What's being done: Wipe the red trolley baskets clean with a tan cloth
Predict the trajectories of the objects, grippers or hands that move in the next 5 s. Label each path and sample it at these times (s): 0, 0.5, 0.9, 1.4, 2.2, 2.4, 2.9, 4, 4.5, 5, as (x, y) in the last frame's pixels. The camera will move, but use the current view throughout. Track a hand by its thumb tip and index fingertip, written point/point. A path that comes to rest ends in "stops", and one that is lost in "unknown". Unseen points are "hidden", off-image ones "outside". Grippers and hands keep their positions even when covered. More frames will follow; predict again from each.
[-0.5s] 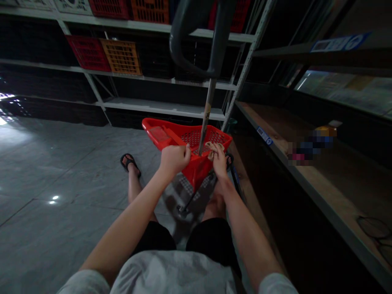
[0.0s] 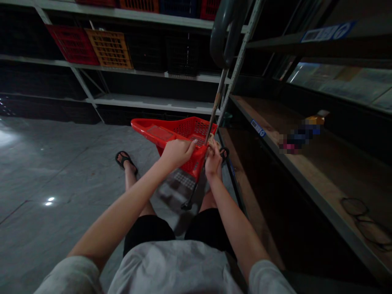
red shopping trolley: (183, 139) (180, 136) (178, 136) (180, 141) (175, 142) (176, 141) (174, 136) (177, 142) (173, 136) (179, 135)
tan cloth: (212, 143) (205, 152) (206, 144) (213, 138) (218, 134) (218, 132) (186, 137) (164, 145) (184, 146) (184, 149)
left hand: (196, 141)/(188, 150) (185, 141)/(176, 150) (186, 138)/(178, 148) (188, 130)/(191, 129) (170, 129)/(165, 139) (171, 128)/(166, 139) (179, 132)/(181, 120) (166, 148)/(166, 135) (184, 149)/(188, 139) (183, 150)/(178, 144)
right hand: (211, 148)/(211, 139) (201, 156)/(202, 147) (204, 153)/(202, 142) (213, 146)/(208, 137) (210, 141)/(204, 134) (223, 139)/(217, 131) (183, 140)/(187, 121) (201, 136)/(202, 142) (204, 137)/(204, 144) (185, 132)/(180, 134)

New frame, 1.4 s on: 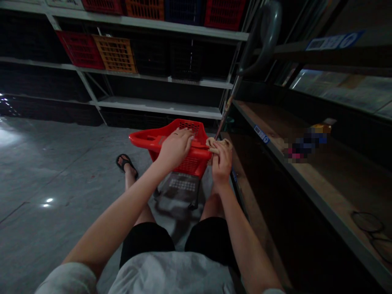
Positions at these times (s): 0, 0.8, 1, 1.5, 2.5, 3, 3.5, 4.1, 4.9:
red shopping trolley: (183, 147) (178, 148) (178, 146) (176, 142) (180, 147) (175, 141) (182, 140) (181, 145) (180, 151)
tan cloth: (216, 145) (222, 140) (222, 138) (189, 143) (166, 151) (187, 152) (187, 155) (184, 161) (182, 168)
left hand: (191, 136)/(194, 134) (173, 135)/(167, 144) (173, 134)/(168, 144) (182, 138)/(184, 126) (168, 154)/(169, 141) (186, 155)/(190, 145) (185, 156)/(180, 150) unknown
right hand: (216, 153)/(211, 143) (213, 147)/(207, 140) (226, 145)/(221, 137) (186, 146)/(191, 127) (204, 141)/(204, 148) (207, 143)/(207, 150) (188, 138)/(183, 140) (191, 144)/(190, 154) (183, 153)/(175, 153)

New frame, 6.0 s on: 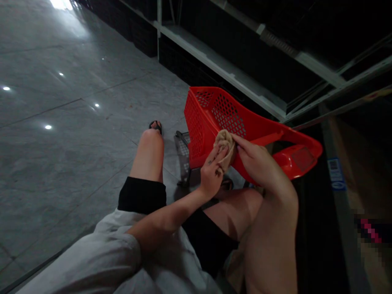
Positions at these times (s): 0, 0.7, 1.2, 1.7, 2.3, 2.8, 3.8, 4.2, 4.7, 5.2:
red shopping trolley: (232, 131) (230, 131) (234, 129) (237, 134) (243, 141) (243, 138) (241, 141) (238, 146) (235, 145) (235, 143)
tan cloth: (225, 145) (208, 146) (222, 131) (205, 115) (201, 111) (214, 144) (227, 118) (220, 139) (197, 142) (187, 136)
left hand: (220, 163)/(225, 149) (207, 155)/(210, 145) (228, 146)/(232, 134) (221, 120)/(221, 128) (210, 117)/(208, 116) (210, 150)/(215, 146) (230, 147)/(227, 145) (219, 139)/(218, 140) (203, 138)/(202, 131) (190, 130)/(195, 124)
right hand: (237, 144)/(224, 134) (238, 148)/(225, 136) (238, 150)/(225, 137) (244, 147)/(232, 137) (255, 160)/(247, 153) (251, 158)/(242, 151) (258, 172)/(248, 163) (258, 167)/(249, 163) (239, 159)/(236, 161) (242, 157)/(240, 158)

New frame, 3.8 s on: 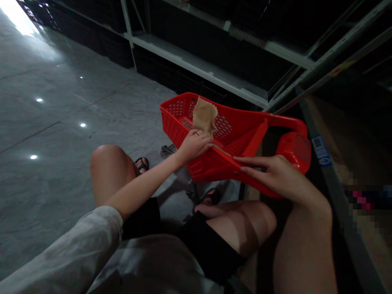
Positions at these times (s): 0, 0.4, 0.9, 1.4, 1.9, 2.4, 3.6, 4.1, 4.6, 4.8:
red shopping trolley: (219, 137) (218, 142) (217, 142) (217, 140) (220, 137) (218, 138) (218, 133) (214, 134) (208, 132) (206, 132)
tan cloth: (205, 117) (201, 139) (180, 146) (170, 141) (221, 160) (201, 155) (204, 157) (217, 153) (178, 150) (202, 148)
left hand: (213, 145)/(211, 144) (200, 140)/(200, 140) (185, 140)/(184, 134) (172, 135)/(177, 128) (227, 158)/(229, 141) (190, 156)/(194, 150) (200, 154)/(206, 144) (206, 153)/(207, 150) (176, 160)/(176, 147) (198, 151)/(196, 144)
right hand: (240, 166)/(231, 158) (241, 160)/(233, 157) (222, 156)/(222, 157) (225, 153)/(226, 154) (241, 146)/(239, 148) (242, 143)/(242, 145) (242, 137)/(240, 137) (234, 139)/(232, 139) (213, 143)/(215, 146) (214, 144)/(216, 146)

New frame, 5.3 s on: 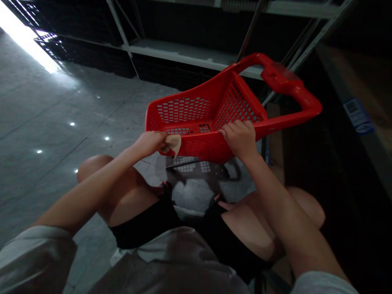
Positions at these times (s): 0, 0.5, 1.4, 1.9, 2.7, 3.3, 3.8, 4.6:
red shopping trolley: (213, 121) (215, 120) (210, 107) (207, 109) (208, 110) (208, 109) stops
tan cloth: (173, 144) (188, 141) (205, 134) (218, 131) (251, 115) (255, 114) (210, 139) (226, 124)
left hand: (163, 143)/(164, 142) (183, 142)/(181, 140) (207, 121)/(208, 112) (205, 127)/(207, 128) (208, 128)/(209, 127) (204, 130)/(209, 128) (201, 125)/(199, 136) (213, 124)/(210, 134)
right hand: (219, 130)/(223, 133) (224, 130)/(227, 133) (208, 130)/(211, 123) (214, 135)/(215, 128) (247, 117)/(251, 111) (247, 116)/(257, 111) (214, 135)/(217, 130) (225, 126)/(230, 123)

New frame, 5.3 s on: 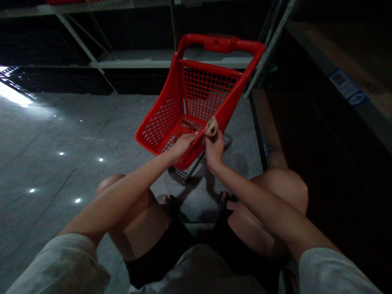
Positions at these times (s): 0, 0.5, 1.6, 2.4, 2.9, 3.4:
red shopping trolley: (191, 113) (193, 111) (192, 112) (190, 114) (186, 118) (184, 119)
tan cloth: (211, 128) (208, 138) (198, 156) (213, 135) (193, 162) (202, 150)
left hand: (203, 131)/(203, 140) (203, 130)/(202, 141) (203, 131)/(204, 141) (200, 135)/(200, 145) (203, 139)/(202, 144) (199, 153)/(197, 153)
right hand: (206, 137)/(209, 129) (208, 137)/(211, 131) (200, 152)/(201, 147) (214, 135)/(217, 130) (193, 163)/(194, 158) (197, 155)/(199, 152)

